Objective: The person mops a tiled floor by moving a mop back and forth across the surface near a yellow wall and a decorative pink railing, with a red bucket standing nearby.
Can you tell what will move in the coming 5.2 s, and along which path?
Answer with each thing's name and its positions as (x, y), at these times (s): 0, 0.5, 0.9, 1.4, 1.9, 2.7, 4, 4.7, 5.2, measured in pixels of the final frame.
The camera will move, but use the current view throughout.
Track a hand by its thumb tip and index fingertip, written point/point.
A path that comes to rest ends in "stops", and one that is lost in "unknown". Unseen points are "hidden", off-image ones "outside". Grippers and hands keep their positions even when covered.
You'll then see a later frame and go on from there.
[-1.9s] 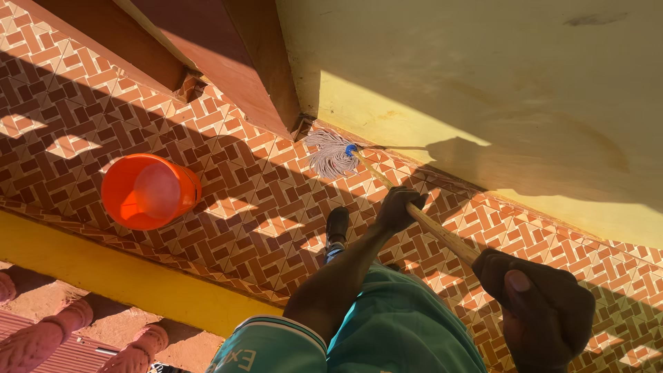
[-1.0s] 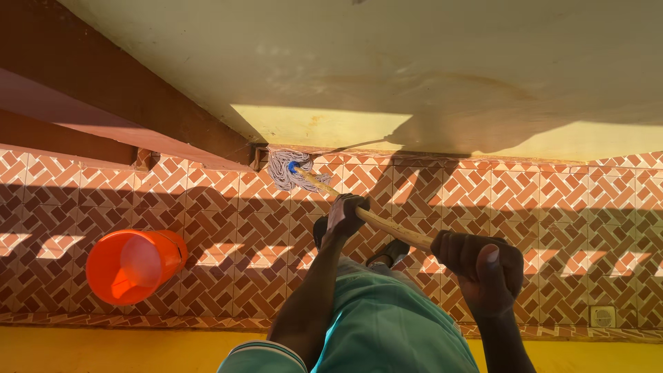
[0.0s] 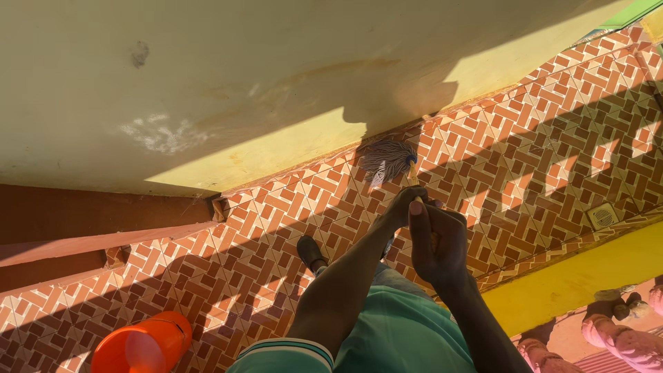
string mop with wooden handle: (413, 179) (399, 197) (354, 210) (342, 225) (432, 187) (497, 224) (587, 168) (662, 78) outside
left hand: (434, 203)/(422, 204) (452, 209)/(445, 212) (405, 220)/(403, 219) (388, 233)/(390, 234) (470, 210)/(454, 222) (540, 280)/(521, 274) (564, 214)/(558, 198) (615, 138)/(617, 120) outside
right hand: (414, 206)/(419, 235) (623, 152)/(605, 210) (562, 184)/(546, 219) (504, 184)/(512, 220) (533, 237)/(533, 250) (662, 315)/(609, 338) (584, 214)/(584, 229) (656, 104)/(656, 112) outside

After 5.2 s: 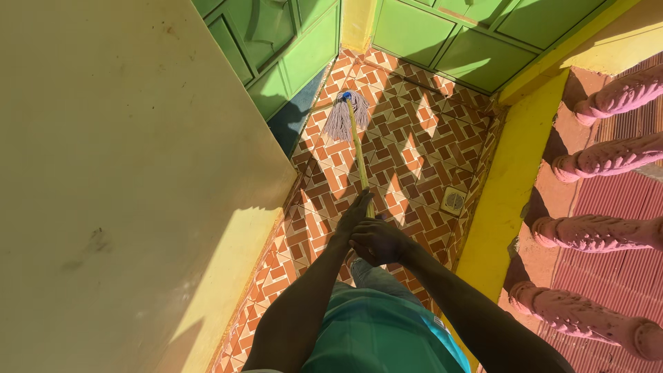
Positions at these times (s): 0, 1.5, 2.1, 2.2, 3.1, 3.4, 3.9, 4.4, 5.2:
string mop with wooden handle: (363, 174) (450, 39) (423, 59) (419, 56) (491, 51) (508, 75) (520, 89) (464, 104) (473, 68)
left hand: (380, 217)/(374, 196) (481, 91)/(459, 101) (462, 101)/(440, 111) (458, 96)/(437, 107) (493, 95)/(481, 105) (504, 131)/(496, 126) (554, 135)/(542, 132) (505, 146)/(488, 148) (509, 115)/(492, 127)
right hand: (352, 245)/(357, 246) outside/(530, 21) (584, 70)/(565, 89) (585, 51)/(563, 75) (522, 37)/(519, 61) (514, 63)/(510, 84) outside outside/(646, 187) outside/(658, 24)

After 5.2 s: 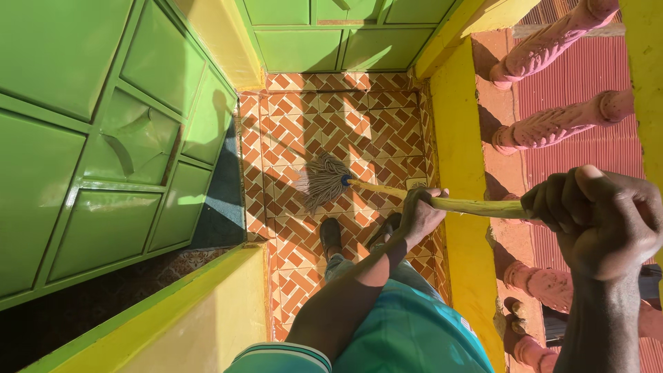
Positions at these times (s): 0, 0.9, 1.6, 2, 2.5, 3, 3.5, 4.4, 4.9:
string mop with wooden handle: (395, 192) (423, 231) (380, 297) (456, 321) (467, 365) outside outside outside outside
left hand: (446, 191)/(435, 206) (492, 251)/(477, 249) (410, 265)/(407, 267) (480, 286)/(470, 290) (510, 338)/(504, 332) outside outside outside outside
right hand: (592, 176)/(593, 224) outside/(655, 277) (560, 304)/(569, 329) outside outside outside outside outside outside

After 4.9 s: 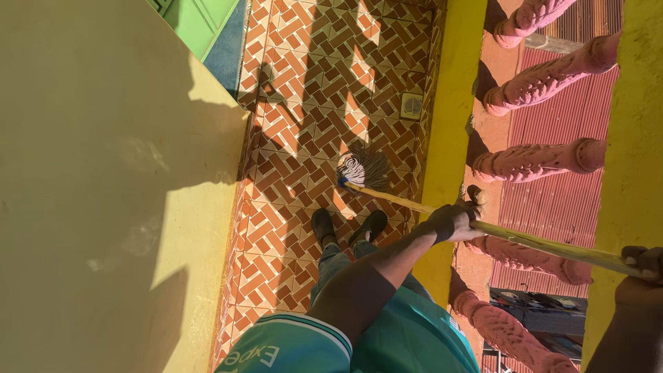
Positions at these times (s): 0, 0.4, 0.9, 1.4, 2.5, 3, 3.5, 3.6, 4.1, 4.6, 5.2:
string mop with wooden handle: (416, 206) (358, 208) (361, 273) (424, 304) (322, 366) outside outside outside outside outside outside
left hand: (485, 232)/(470, 230) (409, 219)/(405, 218) (407, 241)/(399, 243) (473, 270)/(463, 266) (387, 347)/(383, 344) outside outside/(398, 372) outside/(408, 362) outside outside outside
right hand: outside/(658, 286) (574, 232)/(563, 254) (543, 250)/(551, 273) outside outside outside outside outside outside outside outside

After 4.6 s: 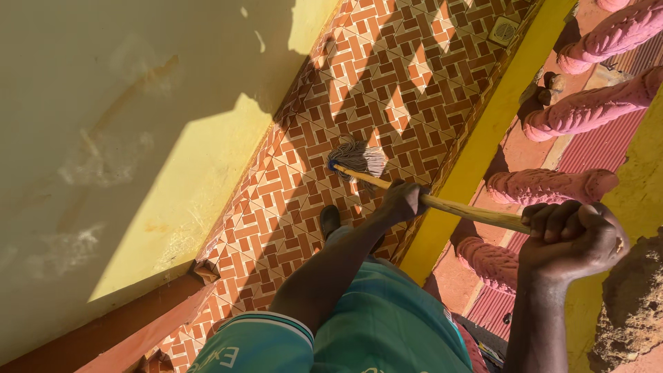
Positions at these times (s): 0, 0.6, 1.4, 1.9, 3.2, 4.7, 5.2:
string mop with wooden handle: (380, 183) (285, 231) (328, 278) (319, 284) (195, 314) (184, 271) (263, 340)
left hand: (426, 206)/(426, 201) (346, 237)/(346, 236) (402, 297)/(398, 293) (380, 302)/(379, 296) (273, 265)/(273, 263) (170, 214)/(187, 218) (256, 288)/(270, 282)
right hand: (587, 214)/(571, 241) (396, 281)/(407, 298) (400, 358)/(400, 371) outside (192, 276)/(220, 297) outside/(18, 151) (143, 293)/(171, 260)

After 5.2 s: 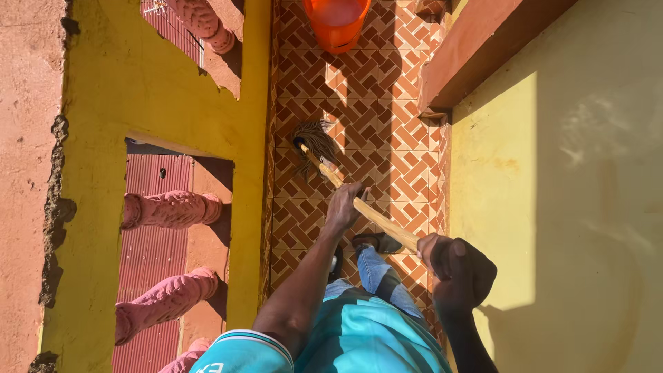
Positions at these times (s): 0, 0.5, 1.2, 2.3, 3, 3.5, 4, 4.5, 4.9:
string mop with wooden handle: (335, 179) (284, 252) (235, 275) (293, 248) (336, 205) (364, 211) (390, 194) (419, 217) (426, 201)
left hand: (370, 190)/(360, 199) (345, 217)/(340, 223) (298, 237)/(300, 252) (366, 237)/(354, 255) (388, 238)/(371, 225) (410, 230)/(393, 235) (423, 238)/(409, 223) (465, 241)/(444, 246) (456, 240)/(435, 238)
right hand: (468, 246)/(458, 277) (410, 177)/(426, 224) (255, 354)/outside (322, 342)/(340, 368) (364, 291)/(366, 308) (388, 305)/(386, 322) (402, 271)/(401, 285) (505, 316)/(487, 348) (456, 296)/(447, 314)

